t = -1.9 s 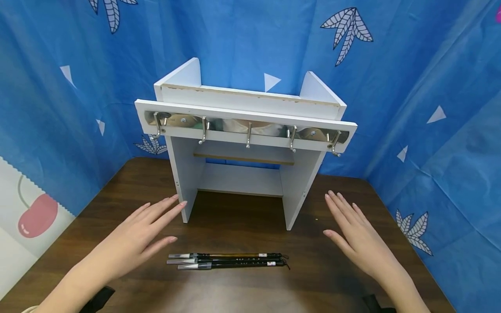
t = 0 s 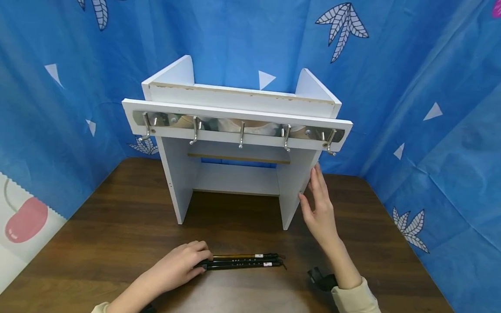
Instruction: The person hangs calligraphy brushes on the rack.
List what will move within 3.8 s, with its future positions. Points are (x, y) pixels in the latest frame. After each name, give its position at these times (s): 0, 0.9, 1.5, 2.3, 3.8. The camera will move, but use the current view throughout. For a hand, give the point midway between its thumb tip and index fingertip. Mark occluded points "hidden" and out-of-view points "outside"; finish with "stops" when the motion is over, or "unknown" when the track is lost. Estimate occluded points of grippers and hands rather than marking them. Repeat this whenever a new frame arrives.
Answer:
black calligraphy brush with white label: (230, 265) (231, 270) (231, 275) (231, 279) (240, 256)
left hand: (206, 271) (208, 277) (206, 282) (204, 284) (207, 270)

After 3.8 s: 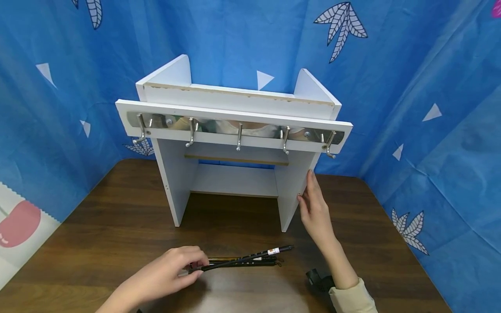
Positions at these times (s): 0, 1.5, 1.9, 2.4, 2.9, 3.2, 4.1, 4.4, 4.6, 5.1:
black calligraphy brush with white label: (237, 260) (240, 240) (240, 234) (241, 226) (249, 220) stops
left hand: (204, 275) (209, 266) (211, 262) (216, 255) (227, 250) (231, 250) stops

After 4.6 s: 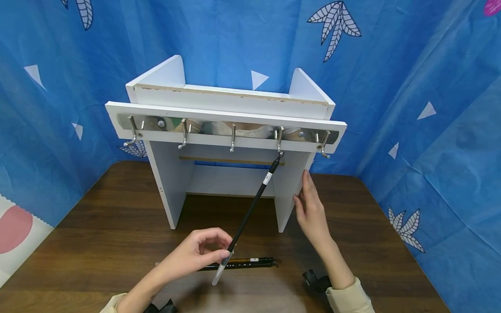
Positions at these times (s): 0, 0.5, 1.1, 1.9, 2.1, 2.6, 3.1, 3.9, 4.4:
black calligraphy brush with white label: (247, 219) (246, 218) (248, 220) (250, 219) (250, 218) (251, 215) (250, 214) (253, 209) (253, 202)
left hand: (227, 252) (228, 253) (229, 252) (231, 251) (231, 250) (231, 248) (232, 247) (234, 237) (234, 232)

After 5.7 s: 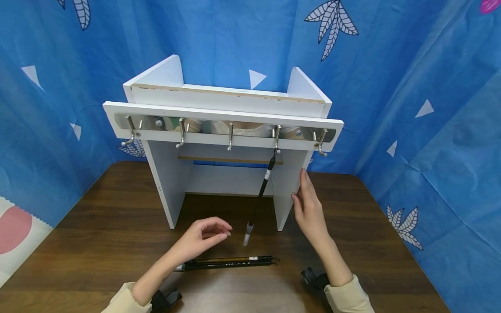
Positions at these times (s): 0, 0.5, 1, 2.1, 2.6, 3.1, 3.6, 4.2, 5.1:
left hand: (227, 236) (221, 241) (215, 246) (215, 259) (214, 262) (215, 262) (220, 262) stops

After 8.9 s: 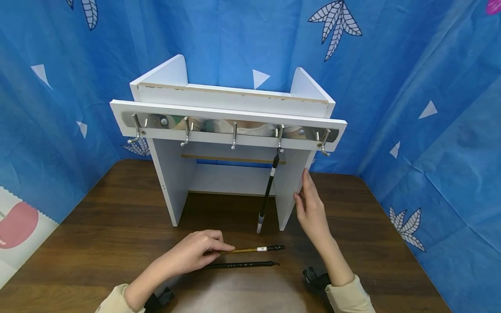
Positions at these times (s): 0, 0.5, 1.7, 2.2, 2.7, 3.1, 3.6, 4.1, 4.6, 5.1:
brown-handled calligraphy brush: (224, 252) (225, 251) (223, 241) (221, 236) (219, 230) (218, 228) (215, 225) (212, 220) (209, 214) (208, 213)
left hand: (225, 256) (226, 255) (224, 245) (219, 240) (216, 235) (214, 233) (210, 230) (207, 225) (203, 223) (201, 220)

